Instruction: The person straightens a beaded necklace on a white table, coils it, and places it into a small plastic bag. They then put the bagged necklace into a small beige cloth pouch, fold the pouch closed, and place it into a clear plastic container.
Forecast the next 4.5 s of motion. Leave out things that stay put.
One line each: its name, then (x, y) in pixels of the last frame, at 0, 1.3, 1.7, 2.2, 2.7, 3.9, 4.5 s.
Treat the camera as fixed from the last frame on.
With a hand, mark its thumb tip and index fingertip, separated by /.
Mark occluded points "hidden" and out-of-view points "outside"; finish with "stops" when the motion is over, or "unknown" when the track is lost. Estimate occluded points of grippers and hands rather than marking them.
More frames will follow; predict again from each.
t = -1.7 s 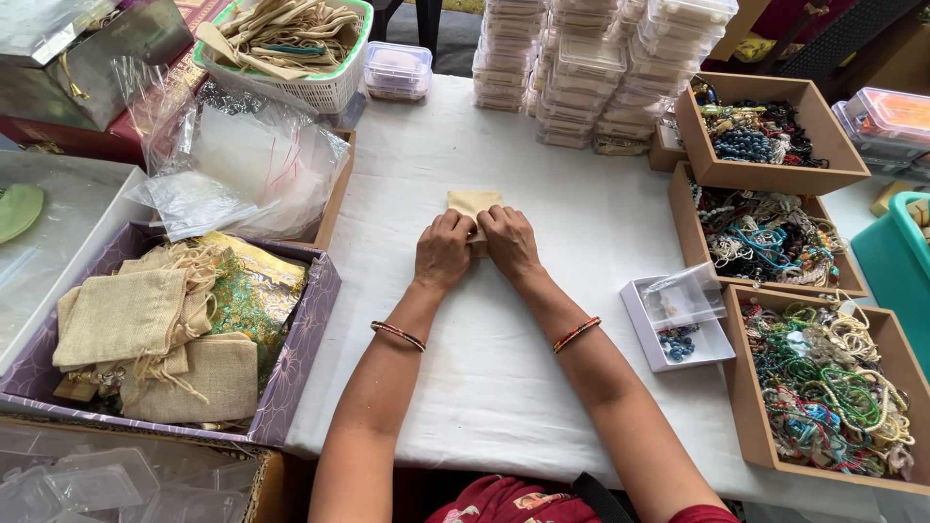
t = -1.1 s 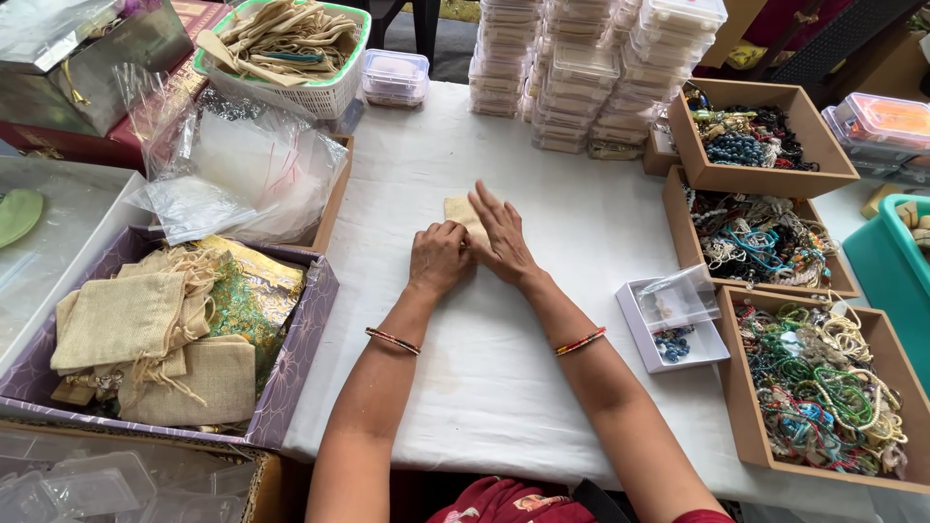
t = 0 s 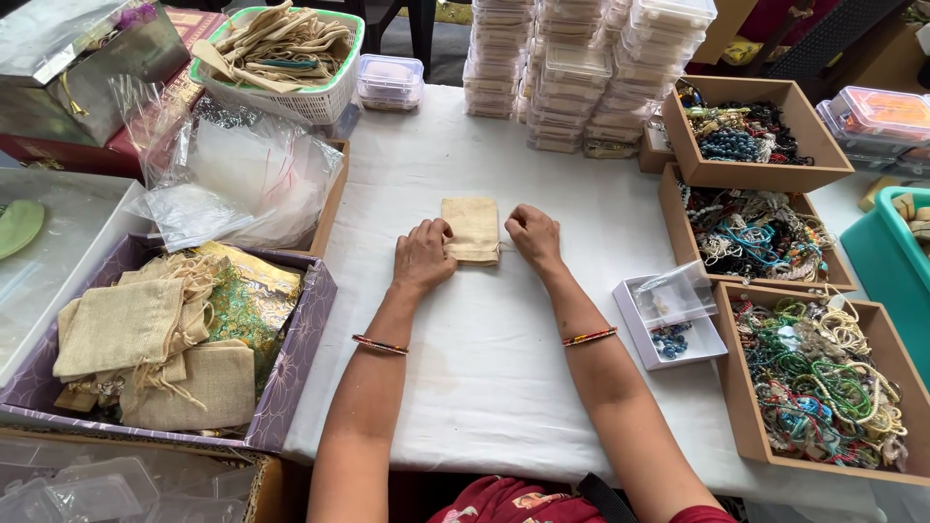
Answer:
left hand: (445, 263)/(449, 233) (466, 255)/(462, 245) (467, 256)/(456, 251) (460, 244)/(457, 235) (452, 252)/(453, 244) (456, 239)/(454, 223) (457, 239)/(455, 214)
right hand: (509, 218)/(505, 224) (483, 249)/(483, 245) (482, 252)/(482, 249) (479, 248)/(485, 244) (485, 255)/(477, 245) (483, 235)/(482, 222) (488, 238)/(482, 213)

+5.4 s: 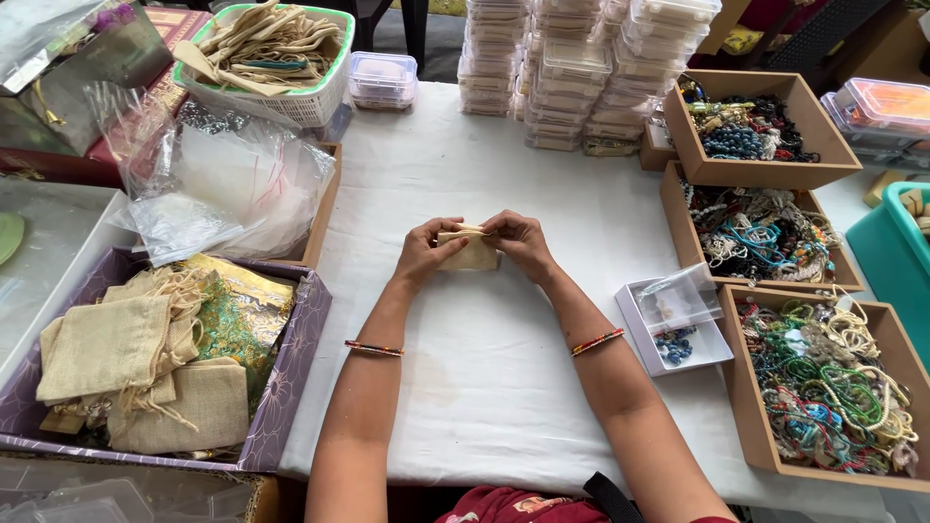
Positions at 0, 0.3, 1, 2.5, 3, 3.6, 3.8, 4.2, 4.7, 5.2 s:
small beige cloth pouch: (469, 248) (467, 255) (474, 251) (485, 248) (478, 231) (473, 224) (466, 222) stops
left hand: (464, 239)/(461, 231) (469, 240)/(465, 237) (470, 234)/(449, 225) (473, 250)/(487, 223) (473, 239)/(474, 208) (472, 239)/(463, 202) (466, 234)/(455, 200) (462, 232)/(448, 199) stops
right hand: (485, 239)/(483, 231) (472, 242)/(473, 238) (484, 227)/(487, 214) (493, 211)/(489, 212) (485, 216)/(489, 195) (484, 218)/(494, 182) (481, 224)/(498, 184) (467, 245)/(487, 190) (475, 235)/(479, 199) (478, 237)/(477, 203)

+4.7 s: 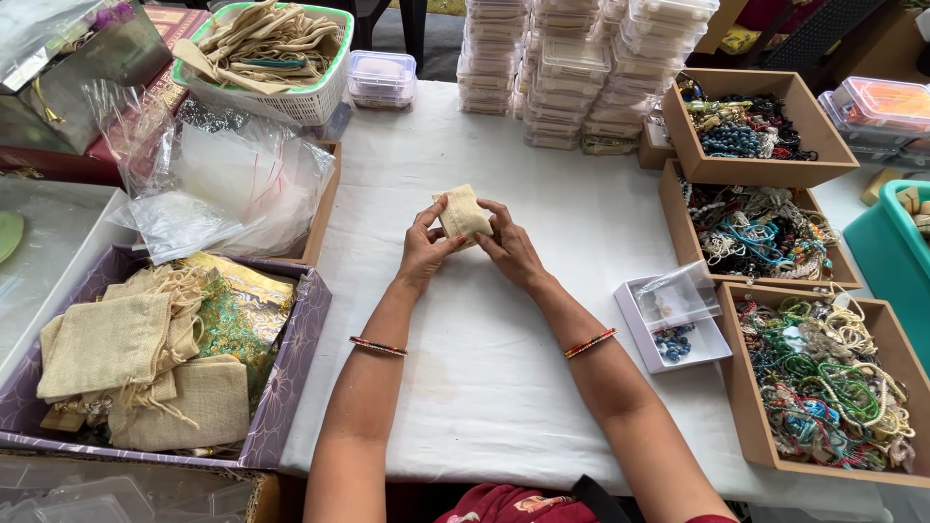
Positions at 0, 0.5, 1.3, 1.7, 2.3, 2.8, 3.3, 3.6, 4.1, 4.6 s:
small beige cloth pouch: (462, 215) (464, 220) (461, 213) (460, 218) (473, 225) (474, 215) (476, 215) (486, 225) (472, 217) (468, 223)
left hand: (466, 239)/(447, 198) (456, 227)/(447, 200) (469, 232)/(449, 191) (462, 232)/(450, 194) (454, 219)/(459, 210) (461, 238)/(435, 203) (470, 237)/(480, 227) (472, 245)/(485, 222) (462, 237)/(469, 213) (483, 245)/(469, 211)
right hand: (476, 236)/(479, 200) (479, 238)/(478, 204) (485, 234)/(475, 192) (474, 234)/(490, 196) (463, 252)/(478, 200) (497, 212)/(510, 194) (507, 206)/(514, 197) (490, 215)/(495, 207) (524, 199)/(512, 185) (484, 231)/(474, 216)

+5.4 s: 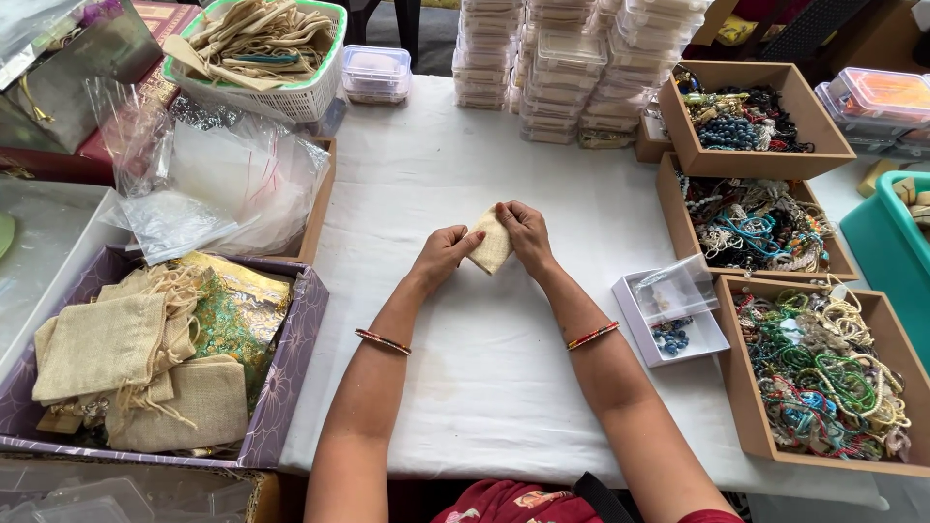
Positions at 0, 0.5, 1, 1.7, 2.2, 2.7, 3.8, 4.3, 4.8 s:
small beige cloth pouch: (488, 241) (484, 251) (489, 247) (478, 231) (457, 218) (473, 242) (491, 253) stops
left hand: (484, 234)/(468, 252) (481, 251)/(463, 224) (483, 253)/(491, 234) (477, 242)/(474, 208) (460, 229)/(446, 197) (468, 228)/(462, 238) (491, 265)/(472, 200) (489, 255)/(480, 257) (485, 258)/(500, 244)
right hand: (499, 203)/(492, 218) (488, 215)/(483, 222) (502, 203)/(492, 202) (514, 196)/(488, 221) (454, 252)/(480, 196) (479, 219)/(479, 215) (494, 215)/(491, 230) (495, 218)/(494, 231) (508, 200)/(496, 219)

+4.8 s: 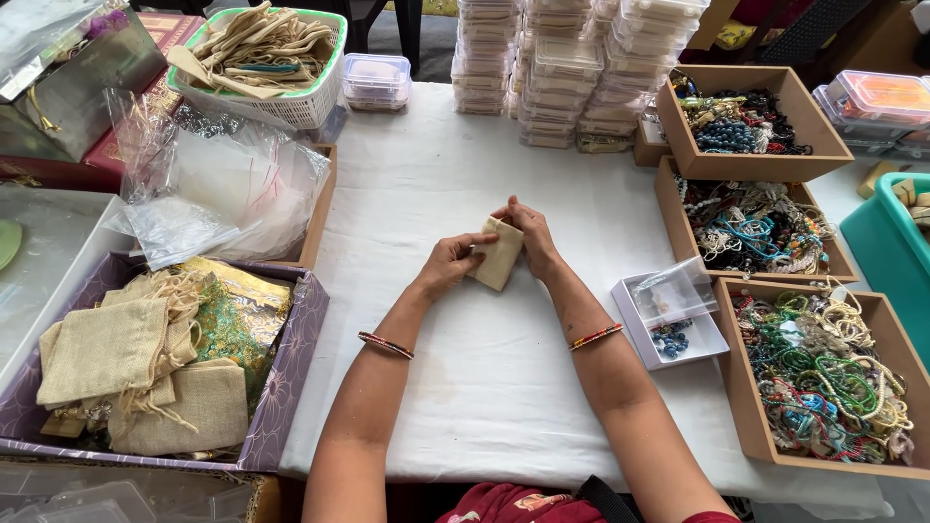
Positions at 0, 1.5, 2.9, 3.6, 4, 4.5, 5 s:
small beige cloth pouch: (496, 253) (465, 208) (482, 244) (479, 232) (465, 217) (464, 215) (476, 223)
left hand: (485, 258)/(500, 244) (442, 232)/(449, 195) (471, 229)/(463, 242) (466, 234)/(475, 224) (452, 224)/(457, 208) (460, 229)/(456, 200) (473, 241)/(469, 208)
right hand: (508, 200)/(495, 219) (464, 237)/(456, 224) (506, 199)/(494, 220) (507, 197)/(499, 192) (467, 240)/(473, 208) (468, 230)/(466, 226) (504, 200)/(483, 221)

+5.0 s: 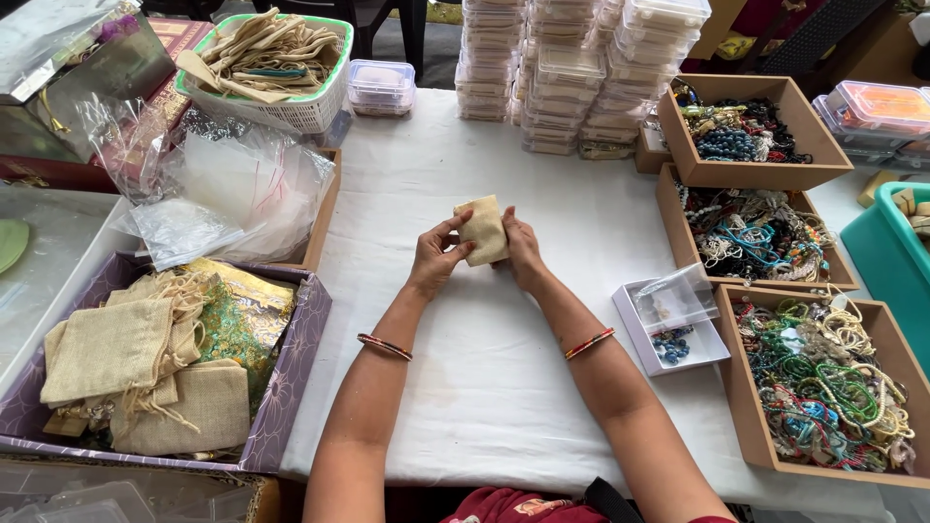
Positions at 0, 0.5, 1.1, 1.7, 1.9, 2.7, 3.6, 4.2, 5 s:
small beige cloth pouch: (481, 230) (475, 232) (469, 242) (485, 250) (484, 251) (469, 233) (480, 236) stops
left hand: (478, 246)/(474, 214) (474, 245)/(466, 207) (461, 230)/(460, 222) (479, 249)/(464, 205) (482, 251)/(466, 204) (461, 238)/(467, 219) (474, 251)/(473, 215) stops
right hand: (509, 207)/(488, 227) (499, 211)/(479, 231) (482, 244)/(465, 242) (478, 229)/(483, 231) (497, 210)/(489, 232) (467, 240)/(472, 223) (493, 214)/(479, 226) (494, 213)/(482, 221) (506, 207)/(483, 218)

